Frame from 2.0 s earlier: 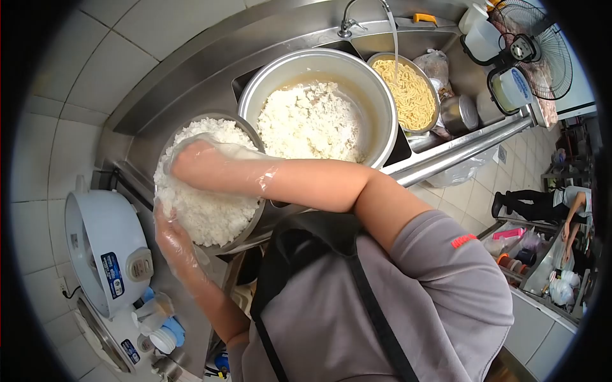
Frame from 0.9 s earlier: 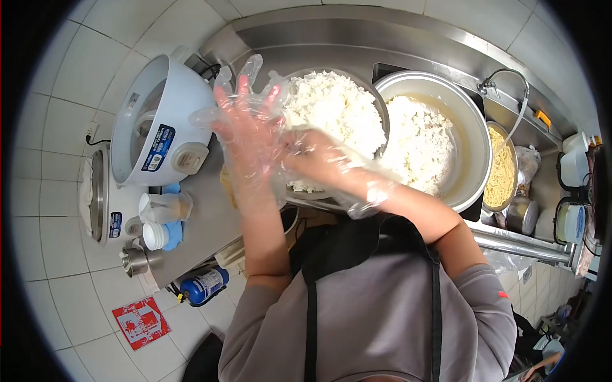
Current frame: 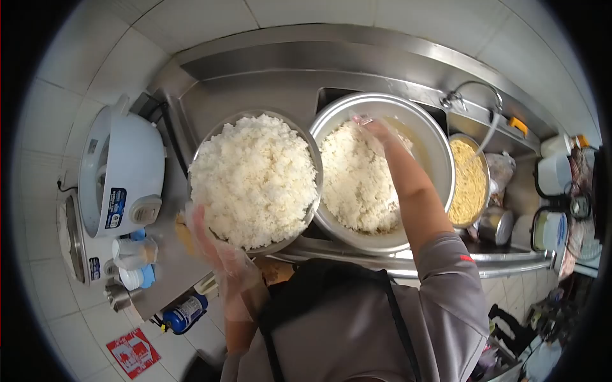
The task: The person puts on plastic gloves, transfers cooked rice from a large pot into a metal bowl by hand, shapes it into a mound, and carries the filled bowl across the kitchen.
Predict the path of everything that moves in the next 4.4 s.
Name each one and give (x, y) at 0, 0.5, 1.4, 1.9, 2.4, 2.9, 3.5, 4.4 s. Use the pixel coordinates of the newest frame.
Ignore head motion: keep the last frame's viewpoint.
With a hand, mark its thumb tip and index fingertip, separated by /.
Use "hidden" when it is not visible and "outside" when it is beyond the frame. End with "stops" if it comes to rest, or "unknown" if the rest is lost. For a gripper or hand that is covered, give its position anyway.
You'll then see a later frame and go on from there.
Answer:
clump of cooked white rice: hidden (355, 182) (388, 156) (255, 165) (235, 187) hidden hidden hidden
left hand: (223, 245)/(199, 206) (241, 235)/(211, 219) (295, 260)/(256, 223) (293, 191)/(204, 175) (224, 190)/(216, 166) (226, 196)/(207, 168) (209, 197)/(187, 177) (211, 176)/(204, 151)
right hand: (352, 121)/(356, 117) (333, 176)/(324, 172) (407, 141)/(391, 132) (282, 131)/(263, 121) (256, 195)/(225, 172) (229, 180)/(203, 143) (245, 121)/(243, 124) (240, 217)/(220, 178)

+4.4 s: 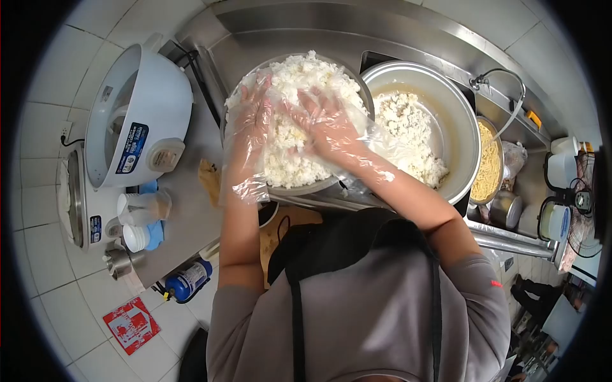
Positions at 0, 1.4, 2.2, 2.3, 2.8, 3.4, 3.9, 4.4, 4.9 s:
clump of cooked white rice: hidden hidden hidden hidden (394, 141) (400, 166) (426, 133) (456, 120) (361, 67)
left hand: (277, 99)/(268, 76) (321, 108)/(239, 52) (443, 171)/(438, 176) (434, 160)/(434, 167) (383, 121)/(368, 120) (393, 143)/(387, 153) (422, 121)/(415, 108) (446, 113)/(441, 94) (334, 86)/(309, 44)
right hand: (293, 152)/(282, 106) (358, 196)/(349, 191) (437, 113)/(434, 112) (425, 107)/(430, 104) (366, 128)/(367, 114) (397, 144)/(389, 153) (440, 121)/(420, 119) (453, 127)/(457, 118) (359, 84)/(367, 53)

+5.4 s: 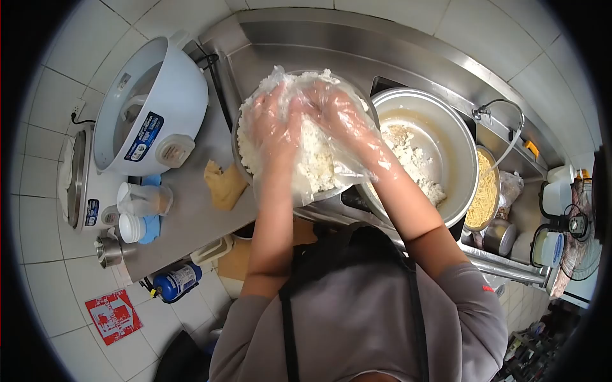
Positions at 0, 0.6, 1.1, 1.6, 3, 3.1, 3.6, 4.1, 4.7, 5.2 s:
clump of cooked white rice: hidden hidden hidden (408, 191) (421, 125) (383, 105) (285, 93) (297, 101) (291, 101) hidden
left hand: (297, 101)/(281, 85) (279, 105)/(261, 79) (262, 81)/(268, 89) (221, 83)/(239, 70) (437, 162)/(388, 110) (401, 125)/(355, 84) (280, 103)/(253, 79) (287, 104)/(278, 94) (284, 124)/(273, 101) (292, 137)/(271, 83)
right hand: (300, 108)/(298, 93) (299, 138)/(296, 94) (362, 137)/(359, 75) (427, 174)/(428, 174) (458, 115)/(432, 97) (411, 105)/(400, 78) (281, 113)/(264, 81) (293, 104)/(293, 77) (304, 97)/(291, 74) (299, 57)/(291, 39)

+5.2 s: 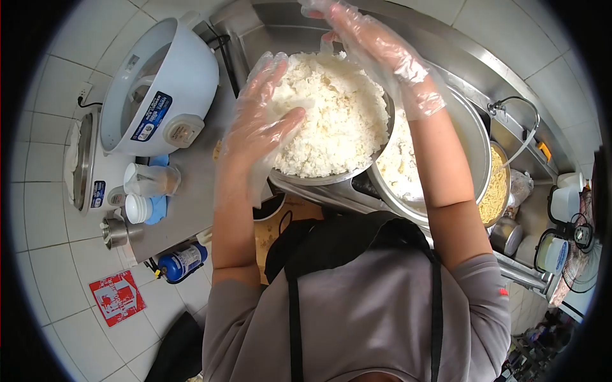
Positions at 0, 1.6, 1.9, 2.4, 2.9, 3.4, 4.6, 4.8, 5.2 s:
clump of cooked white rice: hidden hidden hidden (406, 155) (386, 152) (383, 175) (306, 91) (304, 107) hidden
left hand: (306, 117)/(286, 62) (285, 48)/(283, 50) (258, 56)/(259, 50) (283, 152)/(255, 134) (295, 135)/(263, 118) (291, 138)/(256, 119) (294, 88)/(287, 70) (297, 99)/(291, 79) (288, 102)/(271, 71)
right hand: (316, 36)/(307, 18) (351, 83)/(354, 52) (332, 136)/(352, 75) (439, 119)/(466, 108) (389, 125)/(397, 117) (372, 150)/(375, 143) (302, 95)/(292, 75) (311, 96)/(291, 80) (322, 88)/(326, 33)

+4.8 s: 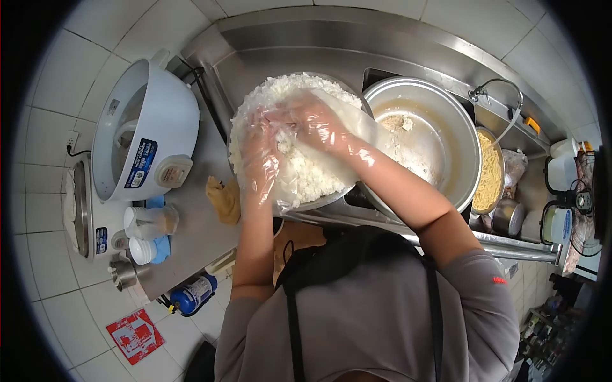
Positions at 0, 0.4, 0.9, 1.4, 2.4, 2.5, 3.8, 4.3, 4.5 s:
clump of cooked white rice: hidden hidden hidden hidden hidden hidden (392, 163) (436, 133) (440, 122)
left hand: (276, 128)/(266, 109) (267, 134)/(245, 105) (259, 149)/(261, 122) (292, 130)/(275, 86) (333, 83)/outside (375, 132)/outside (401, 181)/(374, 149) (406, 111)/(426, 106) (414, 102)/(430, 90)
right hand: (289, 124)/(266, 112) (296, 119)/(290, 62) (379, 118)/(396, 43) (270, 110)/(272, 115) (350, 164)/(326, 153) (386, 167)/(362, 154) (393, 150)/(383, 145) (462, 131)/(453, 107) (449, 121)/(450, 96)

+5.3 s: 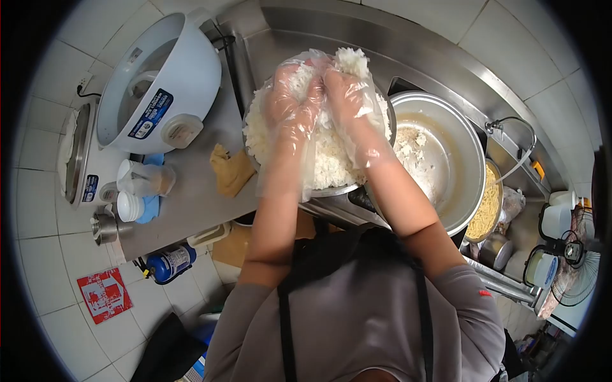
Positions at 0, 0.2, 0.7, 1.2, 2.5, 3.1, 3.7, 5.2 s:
left hand: (315, 81)/(299, 69) (318, 88)/(307, 68) (299, 72)/(292, 76) (341, 109)/(307, 55) (331, 119)/(317, 83) (311, 90)/(304, 73) (330, 94)/(310, 60) (297, 123)/(305, 77)
right hand: (324, 69)/(312, 64) (320, 79)/(317, 63) (325, 72)/(338, 38) (327, 60)/(334, 27) (351, 102)/(323, 66) (332, 94)/(322, 70) (335, 92)/(323, 76) (428, 119)/(442, 77)

